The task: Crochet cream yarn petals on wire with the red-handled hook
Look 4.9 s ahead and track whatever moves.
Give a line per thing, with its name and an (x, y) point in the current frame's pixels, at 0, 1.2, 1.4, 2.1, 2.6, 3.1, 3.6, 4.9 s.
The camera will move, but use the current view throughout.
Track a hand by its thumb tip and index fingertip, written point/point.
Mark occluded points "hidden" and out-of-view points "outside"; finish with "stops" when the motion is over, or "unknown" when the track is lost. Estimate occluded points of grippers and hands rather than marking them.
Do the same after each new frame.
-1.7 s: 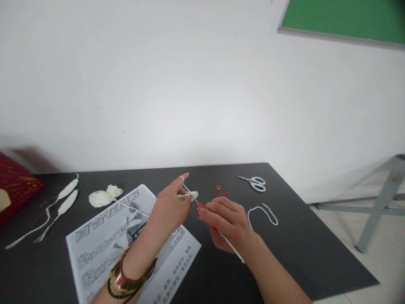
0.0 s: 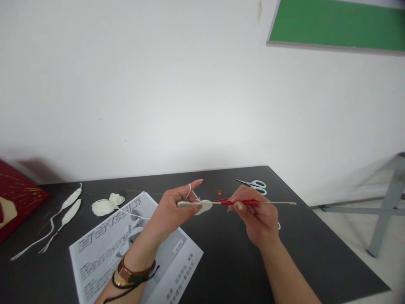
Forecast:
red-handled crochet hook: (240, 203) (229, 188) (227, 189) (225, 193) (222, 207) (227, 201) (233, 198) (239, 209)
cream crocheted petal on wire: (197, 206) (197, 195) (195, 194) (196, 196) (195, 196) (192, 199) (189, 208) (191, 227)
left hand: (203, 205)/(203, 203) (203, 194)/(195, 171) (202, 192)/(194, 172) (202, 194)/(199, 196) (203, 193)/(199, 197) (197, 198)/(197, 177) (194, 210)/(198, 186) (193, 234)/(208, 212)
right hand: (234, 202)/(232, 203) (227, 184)/(225, 186) (225, 185)/(224, 188) (223, 189)/(223, 190) (216, 206)/(213, 201) (222, 202)/(219, 199) (231, 200)/(228, 199) (240, 215)/(236, 214)

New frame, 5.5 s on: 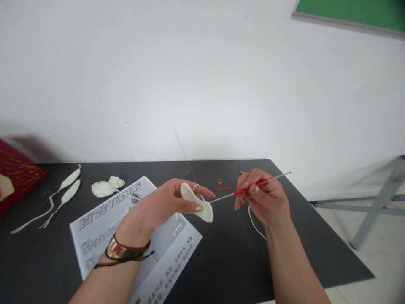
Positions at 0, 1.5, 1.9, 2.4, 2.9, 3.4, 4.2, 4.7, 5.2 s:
red-handled crochet hook: (251, 187) (235, 179) (233, 179) (225, 184) (231, 184) (230, 189) (240, 182) (240, 178) (235, 181)
cream crocheted petal on wire: (197, 203) (199, 187) (201, 184) (199, 187) (206, 189) (208, 198) (212, 196) (212, 189) (209, 189)
left hand: (204, 209)/(212, 196) (213, 196)/(215, 177) (215, 188)/(213, 170) (219, 189)/(216, 172) (209, 187)/(217, 175) (212, 185)/(212, 181) (209, 188)/(214, 177) (205, 176)/(210, 169) (214, 186)/(210, 167)
right hand: (251, 186)/(248, 189) (236, 172)/(233, 175) (232, 175)/(229, 176) (212, 186)/(214, 180) (216, 189)/(218, 182) (217, 192)/(216, 189) (225, 189)/(226, 185) (224, 183)/(228, 179) (223, 182)/(222, 182)

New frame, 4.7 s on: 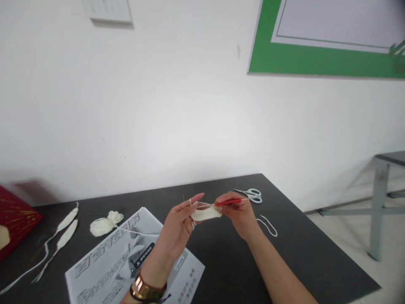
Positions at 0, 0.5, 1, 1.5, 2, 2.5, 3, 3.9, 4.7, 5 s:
red-handled crochet hook: (229, 201) (225, 204) (230, 199) (244, 193) (229, 204) (223, 207) (222, 203) (226, 202) (226, 208) (224, 202)
cream crocheted petal on wire: (206, 215) (203, 215) (213, 217) (233, 210) (210, 225) (208, 230) (208, 229) (206, 227) (199, 209) (195, 208)
left hand: (199, 203)/(203, 195) (207, 211)/(203, 193) (193, 212)/(200, 210) (195, 215)/(198, 235) (198, 226)/(205, 190) (212, 221)/(206, 190) (211, 218)/(204, 188) (194, 206)/(199, 192) (201, 205)/(185, 186) (200, 203)/(180, 183)
right hand: (216, 207)/(219, 203) (215, 207)/(214, 207) (221, 205)/(221, 204) (239, 197)/(238, 196) (217, 214)/(219, 210) (212, 218)/(213, 215) (214, 211)/(213, 209) (216, 209)/(215, 208) (211, 208)/(210, 207) (220, 199)/(216, 200)

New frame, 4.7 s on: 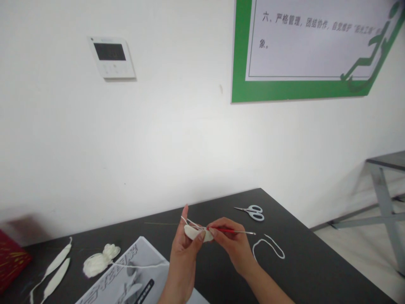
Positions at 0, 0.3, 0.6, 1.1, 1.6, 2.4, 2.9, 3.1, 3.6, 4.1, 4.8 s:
red-handled crochet hook: (224, 230) (222, 223) (221, 226) (221, 225) (219, 227) (221, 224) (227, 223) (230, 221) (234, 225) (226, 247) (224, 245)
cream crocheted petal on wire: (198, 233) (194, 233) (195, 233) (196, 234) (192, 233) (197, 239) (200, 247) (199, 249) (201, 252) (195, 245) (191, 233)
left hand: (200, 229)/(184, 209) (198, 227)/(178, 206) (199, 228)/(180, 206) (202, 229)/(178, 208) (199, 227)/(173, 210) (200, 238)/(189, 209) (205, 248)/(194, 214) (205, 250)/(194, 215) (206, 253)/(197, 218) (202, 243)/(189, 214) (196, 228)/(170, 208)
right hand: (210, 230)/(209, 230) (217, 220)/(214, 221) (214, 224)/(213, 223) (215, 223)/(214, 221) (211, 227)/(209, 226) (218, 220)/(218, 225) (225, 220)/(224, 228) (228, 217)/(228, 226) (230, 225)/(230, 229) (216, 248)/(214, 250) (216, 244)/(211, 240)

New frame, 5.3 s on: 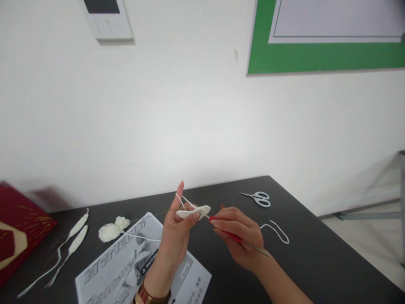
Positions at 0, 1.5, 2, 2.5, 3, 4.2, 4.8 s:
red-handled crochet hook: (227, 231) (228, 236) (232, 234) (231, 234) (232, 233) (232, 223) (235, 224)
left hand: (199, 209)/(182, 185) (192, 208)/(175, 188) (196, 217)/(177, 190) (194, 212)/(174, 189) (199, 210)/(174, 185) stops
right hand: (220, 230)/(213, 226) (221, 234)/(215, 228) (224, 233)/(218, 226) (223, 233)/(216, 228) (224, 231)/(218, 225) (224, 224)/(217, 219) (225, 223)/(220, 218)

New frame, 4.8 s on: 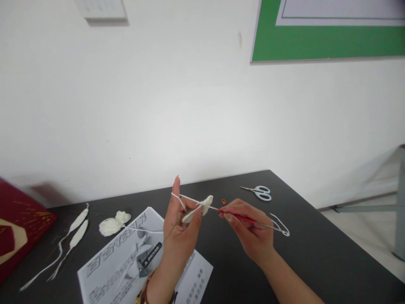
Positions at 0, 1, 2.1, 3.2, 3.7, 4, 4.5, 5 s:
red-handled crochet hook: (238, 217) (244, 204) (227, 206) (241, 237) (230, 234) (226, 240) (224, 244) (223, 242)
cream crocheted petal on wire: (199, 209) (209, 226) (200, 216) (207, 201) (199, 204) (201, 206) (201, 215) (197, 215)
left hand: (203, 205)/(176, 179) (216, 223)/(204, 187) (208, 209)/(181, 179) (164, 194)/(169, 198) (169, 209)/(169, 210) (198, 222)/(198, 207) (200, 223)/(200, 222) (192, 217)/(195, 220)
right hand: (227, 216)/(222, 212) (235, 192)/(236, 208) (217, 207)/(218, 202) (225, 230)/(217, 233) (219, 230)/(208, 231) (215, 236)/(203, 235) (212, 237)/(200, 241) (211, 237)/(200, 241)

